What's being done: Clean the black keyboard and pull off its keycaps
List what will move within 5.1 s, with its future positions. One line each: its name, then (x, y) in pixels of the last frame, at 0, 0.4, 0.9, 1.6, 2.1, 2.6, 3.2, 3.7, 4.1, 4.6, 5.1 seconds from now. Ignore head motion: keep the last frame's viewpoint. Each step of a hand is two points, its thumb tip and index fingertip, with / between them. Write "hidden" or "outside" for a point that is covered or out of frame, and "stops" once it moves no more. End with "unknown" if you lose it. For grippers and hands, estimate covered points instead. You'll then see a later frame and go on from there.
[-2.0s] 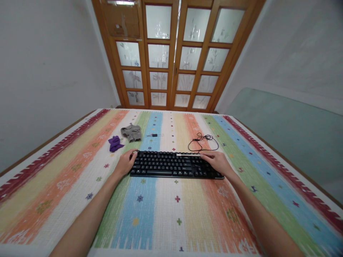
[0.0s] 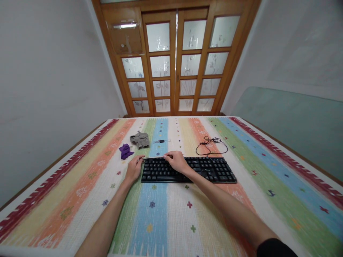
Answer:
white toothbrush: (155, 158) (156, 158) (154, 158) (153, 159) (157, 160) (166, 160) (176, 162) (187, 163) (201, 164) (218, 164) (201, 158)
right hand: (164, 156)/(162, 158) (166, 158)/(164, 159) (164, 158)/(162, 159) (161, 159)/(161, 160) (165, 161)/(166, 164) (174, 161)/(175, 163) (186, 163)/(186, 165) (197, 164)/(198, 167) (212, 164)/(212, 167) (230, 164)/(231, 168) (212, 158)/(212, 161)

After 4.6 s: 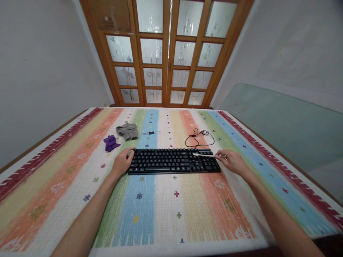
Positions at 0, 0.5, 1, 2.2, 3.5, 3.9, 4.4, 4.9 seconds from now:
white toothbrush: (205, 155) (189, 150) (171, 150) (203, 152) (159, 149) (139, 154) (151, 155) (169, 154)
right hand: (215, 155)/(216, 158) (200, 149)/(200, 152) (181, 150)/(181, 152) (213, 151)/(213, 155) (169, 148)/(170, 151) (147, 153)/(148, 154) (161, 154)/(161, 156) (179, 154)/(180, 157)

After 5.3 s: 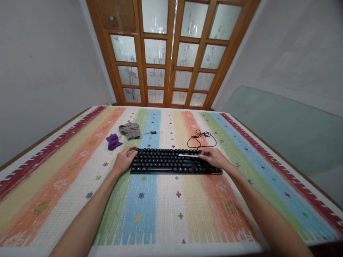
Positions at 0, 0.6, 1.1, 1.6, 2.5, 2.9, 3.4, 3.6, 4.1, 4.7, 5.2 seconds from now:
white toothbrush: (190, 156) (211, 156) (226, 158) (212, 152) (141, 158) (150, 158) (160, 158) (167, 158) (181, 159) (202, 160) (213, 160)
right hand: (200, 155)/(201, 159) (219, 155)/(222, 160) (235, 158)/(238, 162) (222, 154)/(223, 158) (150, 158)/(150, 160) (160, 158)/(160, 161) (171, 158)/(171, 161) (177, 157)/(177, 160) (191, 158)/(191, 161) (213, 160)/(213, 164) (224, 159)/(224, 162)

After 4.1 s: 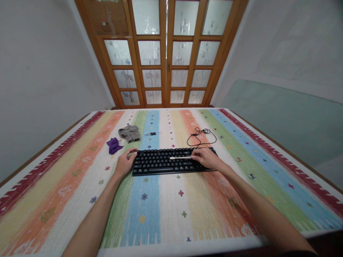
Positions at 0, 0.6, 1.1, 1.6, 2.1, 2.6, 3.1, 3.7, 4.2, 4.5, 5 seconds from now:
white toothbrush: (182, 158) (203, 157) (213, 156) (222, 155) (227, 156) (203, 156) (153, 161) (141, 163) (141, 163) (141, 163) (146, 163)
right hand: (192, 156)/(192, 159) (214, 156)/(214, 160) (225, 154)/(225, 158) (233, 154)/(233, 157) (239, 156)/(239, 159) (215, 157)/(216, 161) (165, 160)/(164, 163) (151, 163)/(153, 164) (151, 163)/(153, 165) (151, 163)/(153, 164) (157, 163)/(159, 165)

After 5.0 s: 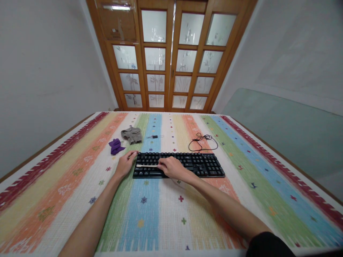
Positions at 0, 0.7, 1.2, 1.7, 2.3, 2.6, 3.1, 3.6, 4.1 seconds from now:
white toothbrush: (147, 166) (164, 166) (162, 166) (152, 165) (141, 167) (143, 166) (149, 166) (155, 166) (165, 166)
right hand: (158, 166)/(160, 169) (175, 166)/(176, 169) (173, 166)/(173, 170) (162, 166)/(163, 168) (151, 166)/(153, 168) (153, 166)/(154, 168) (159, 167)/(160, 168) (165, 167)/(166, 168) (175, 167)/(175, 168)

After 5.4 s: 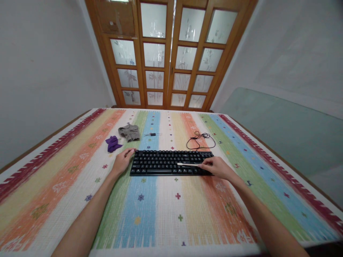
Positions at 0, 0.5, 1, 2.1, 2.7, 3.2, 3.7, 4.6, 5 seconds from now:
white toothbrush: (189, 164) (201, 165) (195, 165) (153, 164) (173, 164) (191, 164) (205, 164) (221, 165) (227, 165)
right hand: (199, 165)/(202, 170) (212, 165)/(215, 171) (206, 165)/(209, 171) (164, 163)/(165, 168) (183, 163)/(189, 171) (200, 163)/(205, 169) (217, 162)/(218, 168) (234, 163)/(234, 168) (241, 164)/(240, 169)

